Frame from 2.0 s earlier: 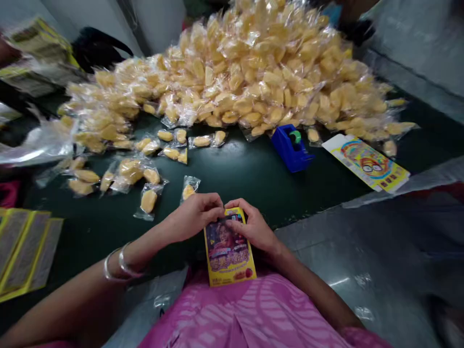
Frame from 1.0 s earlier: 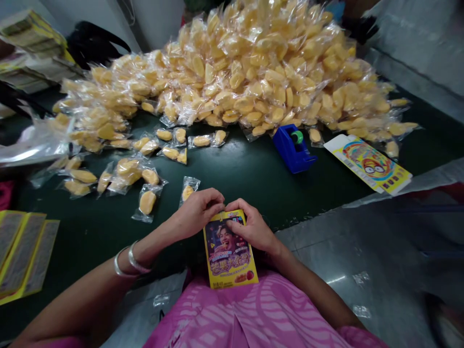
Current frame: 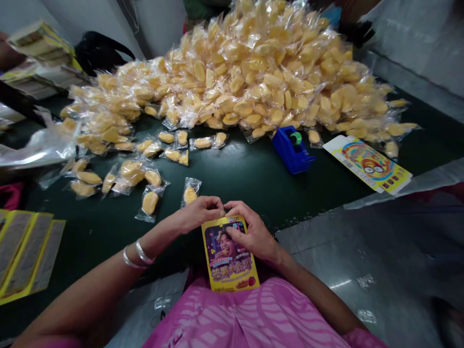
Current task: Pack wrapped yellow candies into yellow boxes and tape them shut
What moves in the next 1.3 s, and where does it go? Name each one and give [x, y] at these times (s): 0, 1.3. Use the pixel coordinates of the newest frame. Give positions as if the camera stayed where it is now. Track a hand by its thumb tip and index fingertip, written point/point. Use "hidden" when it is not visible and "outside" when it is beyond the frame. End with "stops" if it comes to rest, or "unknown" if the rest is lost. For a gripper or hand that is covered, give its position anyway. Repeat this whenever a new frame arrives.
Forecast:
yellow printed candy box: [230, 254] [227, 245]
left hand: [230, 215]/[221, 215] [208, 201]/[205, 199]
right hand: [229, 229]/[227, 222] [228, 222]/[229, 205]

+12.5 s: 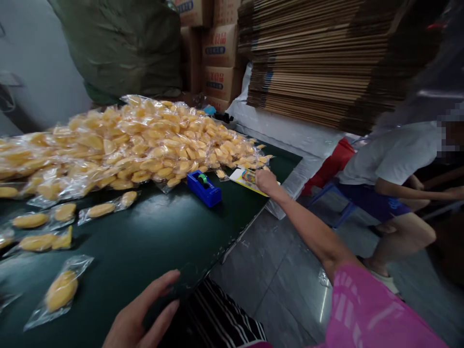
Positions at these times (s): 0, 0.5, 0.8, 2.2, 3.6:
yellow printed candy box: [250, 180] [154, 283] [148, 319] outside outside
left hand: [171, 304]/[176, 277] [125, 292]/[124, 277] [44, 343]/[30, 325] outside outside
right hand: [252, 180]/[254, 176] [147, 333]/[142, 296] [143, 299]/[145, 302] outside outside

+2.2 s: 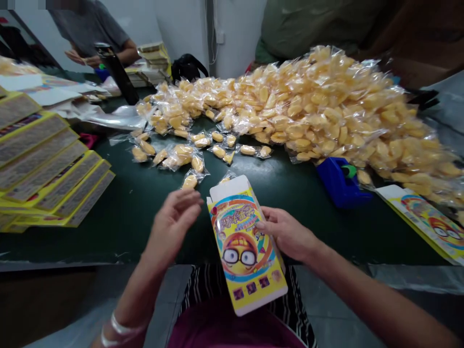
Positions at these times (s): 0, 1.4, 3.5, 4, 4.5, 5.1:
yellow printed candy box: [246, 246] outside hidden hidden [267, 299] [276, 341]
strip of clear tape: hidden hidden hidden [366, 185] [359, 214] [265, 247]
left hand: [208, 204]/[200, 191] [245, 273]/[246, 282] unknown
right hand: [253, 229]/[241, 219] [296, 280]/[294, 283] [344, 188]/[362, 183] [368, 184]/[366, 189] [351, 206]/[349, 215] [276, 305]/[259, 255]

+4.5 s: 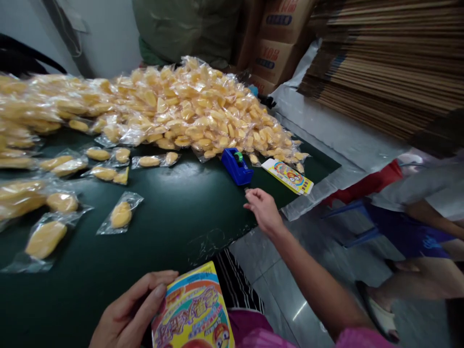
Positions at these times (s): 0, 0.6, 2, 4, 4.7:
yellow printed candy box: [193, 315] outside outside hidden [197, 221]
wrapped yellow candy: [46, 240] [46, 240] [46, 240] [62, 238] hidden
wrapped yellow candy: [120, 215] [120, 215] [120, 215] [122, 214] [154, 224]
strip of clear tape: [246, 190] [165, 270] [162, 286] hidden hidden
left hand: [167, 279]/[174, 276] [167, 259]/[164, 268] [165, 288]/[156, 308] [125, 217]/[119, 205] [159, 222]/[170, 224]
right hand: [239, 188]/[242, 194] [180, 325]/[163, 282] [171, 319]/[163, 290] unknown

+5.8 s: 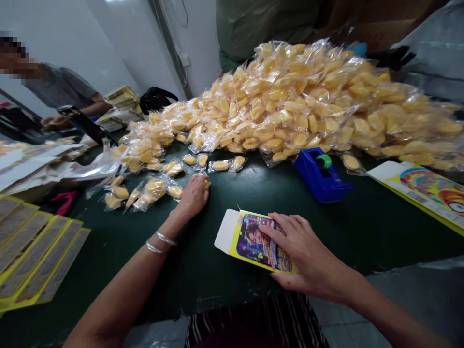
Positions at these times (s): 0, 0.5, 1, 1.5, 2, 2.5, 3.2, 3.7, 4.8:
yellow printed candy box: [260, 242] [257, 240] [263, 239] [260, 238] [258, 245] [254, 245] [244, 249] [234, 309] outside
wrapped triangular yellow candy piece: [207, 184] [203, 201] [199, 227] [191, 267] hidden hidden hidden hidden hidden
wrapped yellow candy: [220, 165] [222, 174] [217, 199] [210, 242] [224, 235] hidden hidden hidden hidden
left hand: [208, 189]/[210, 178] [223, 178]/[225, 173] [225, 229]/[228, 234] [218, 236]/[221, 215] [224, 240]/[228, 237] [235, 251]/[242, 233] [224, 234]/[224, 219] [232, 298]/[237, 291] outside
right hand: [278, 266]/[259, 229] [277, 268]/[259, 227] [277, 267]/[261, 226] [277, 266]/[261, 227] [274, 271]/[256, 232] [270, 269]/[254, 230] [258, 276]/[247, 239] [232, 307]/[222, 251] [268, 346]/[268, 347]

